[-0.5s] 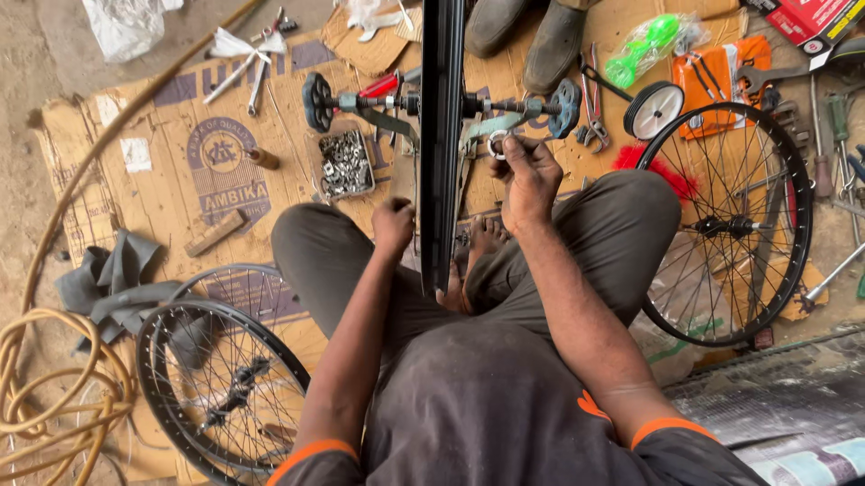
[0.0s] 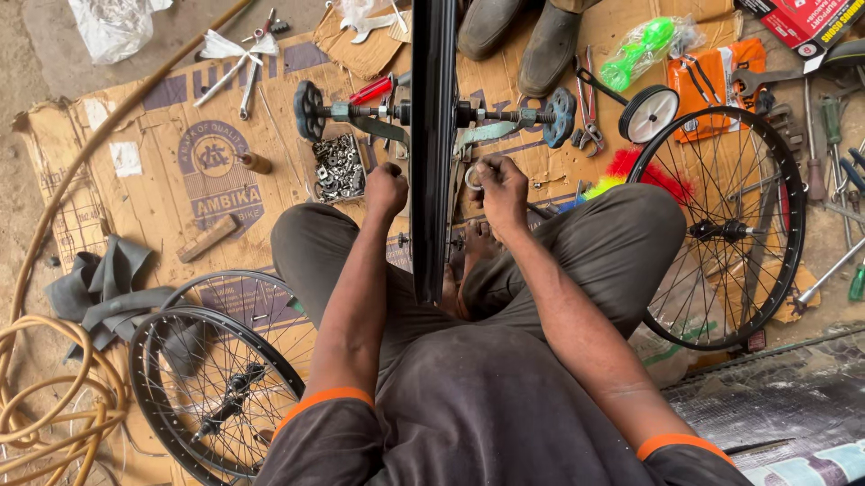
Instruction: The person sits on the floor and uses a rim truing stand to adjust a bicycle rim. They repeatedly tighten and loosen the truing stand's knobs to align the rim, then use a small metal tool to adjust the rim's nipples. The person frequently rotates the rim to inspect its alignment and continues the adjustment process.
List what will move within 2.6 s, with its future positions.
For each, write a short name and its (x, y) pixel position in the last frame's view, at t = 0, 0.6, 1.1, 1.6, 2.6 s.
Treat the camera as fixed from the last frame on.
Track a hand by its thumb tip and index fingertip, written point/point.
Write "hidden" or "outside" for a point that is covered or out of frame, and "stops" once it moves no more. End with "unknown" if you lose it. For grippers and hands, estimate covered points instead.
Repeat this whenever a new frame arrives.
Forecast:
left hand: (401, 175)/(397, 169) (399, 262)/(401, 251) (407, 283)/(409, 272) (409, 282)/(411, 271) (410, 290)/(414, 273)
right hand: (477, 167)/(476, 169) (459, 165)/(464, 165) (459, 169)/(468, 173) stops

